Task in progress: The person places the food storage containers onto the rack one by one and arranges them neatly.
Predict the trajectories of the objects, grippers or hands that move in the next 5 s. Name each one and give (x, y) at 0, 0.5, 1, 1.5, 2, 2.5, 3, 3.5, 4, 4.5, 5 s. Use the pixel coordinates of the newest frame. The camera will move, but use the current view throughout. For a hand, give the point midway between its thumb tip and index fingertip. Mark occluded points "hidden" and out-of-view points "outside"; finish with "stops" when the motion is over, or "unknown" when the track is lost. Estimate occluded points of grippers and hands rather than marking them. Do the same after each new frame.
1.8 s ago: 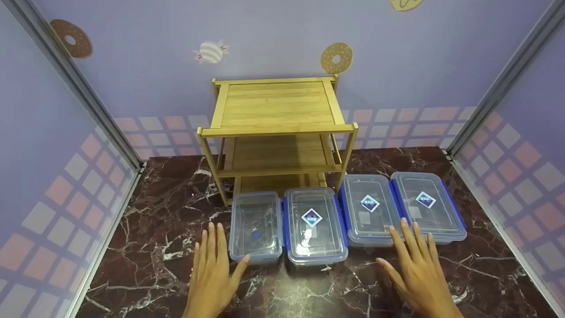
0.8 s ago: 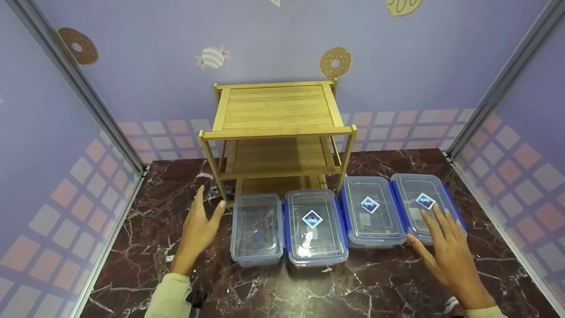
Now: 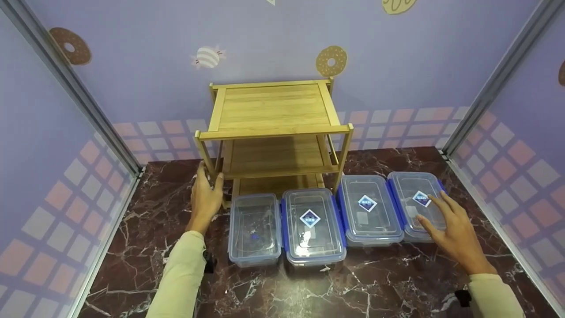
clear food container with blue clips: (424, 205) (424, 205) (423, 205) (424, 205) (431, 210) (435, 212) (438, 212) (445, 203) (423, 208) (393, 215) (355, 220)
right hand: (419, 204) (434, 197) (435, 197) (438, 200) (443, 206) (449, 208) (455, 211) (466, 205) (446, 210) (416, 215) (380, 215)

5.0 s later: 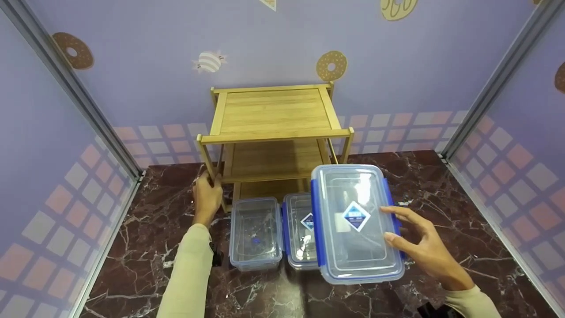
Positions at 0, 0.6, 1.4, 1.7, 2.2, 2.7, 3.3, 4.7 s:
clear food container with blue clips: (357, 223) (300, 215) (261, 156) (258, 139) (252, 122) (251, 115) (250, 113) (243, 100)
right hand: (381, 218) (327, 205) (287, 151) (283, 134) (276, 115) (275, 104) (267, 102) (261, 103)

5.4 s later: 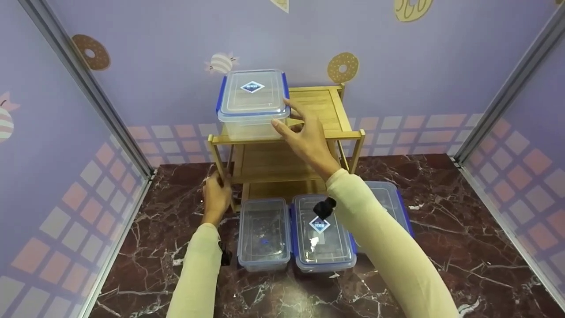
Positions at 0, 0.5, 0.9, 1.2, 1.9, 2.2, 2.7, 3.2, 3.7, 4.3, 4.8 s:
clear food container with blue clips: (384, 212) (384, 212) (384, 212) (384, 212) (384, 212) (384, 212) (384, 212) (379, 217) (379, 217) (381, 220) (387, 224)
right hand: (275, 107) (287, 137) (307, 180) (332, 200) (387, 206) (396, 206) (400, 208) (394, 207) (392, 208) (395, 212) (401, 217)

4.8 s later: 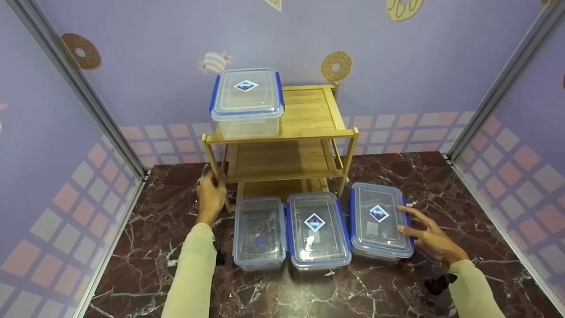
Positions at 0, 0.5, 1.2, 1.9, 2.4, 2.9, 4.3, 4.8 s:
clear food container with blue clips: (380, 221) (389, 218) (390, 213) (373, 194) (347, 162) (330, 137) (325, 113) (324, 112)
right hand: (395, 214) (407, 214) (413, 211) (400, 192) (374, 158) (355, 131) (346, 101) (340, 107)

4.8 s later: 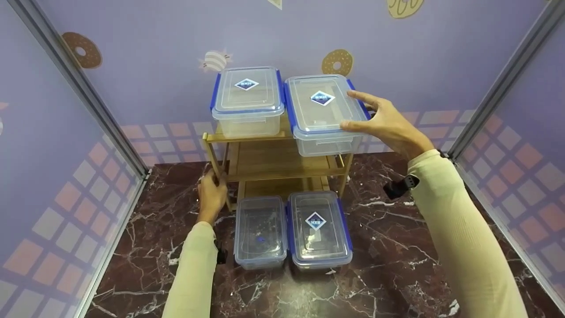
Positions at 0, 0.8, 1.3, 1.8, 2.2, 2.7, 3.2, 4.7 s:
clear food container with blue clips: (325, 110) (322, 104) (321, 99) stops
right hand: (341, 105) (338, 106) (338, 101) (342, 101) (369, 112) (384, 166) (360, 203) (332, 220)

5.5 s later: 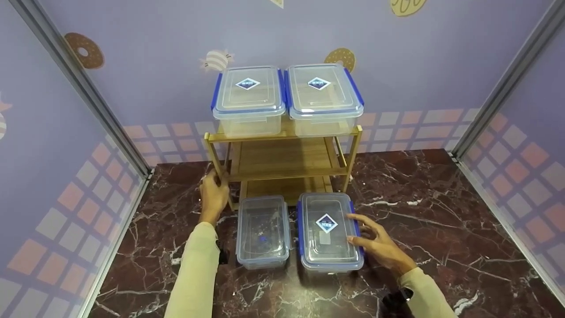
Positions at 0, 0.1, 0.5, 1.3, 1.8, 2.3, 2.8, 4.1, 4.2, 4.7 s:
clear food container with blue clips: (328, 231) (330, 232) (335, 231) (309, 221) (286, 206) (274, 191) (269, 180) (265, 168) (265, 168) (262, 162)
right hand: (344, 224) (346, 224) (352, 226) (330, 213) (306, 197) (293, 183) (287, 172) (280, 170) (279, 170) (278, 165)

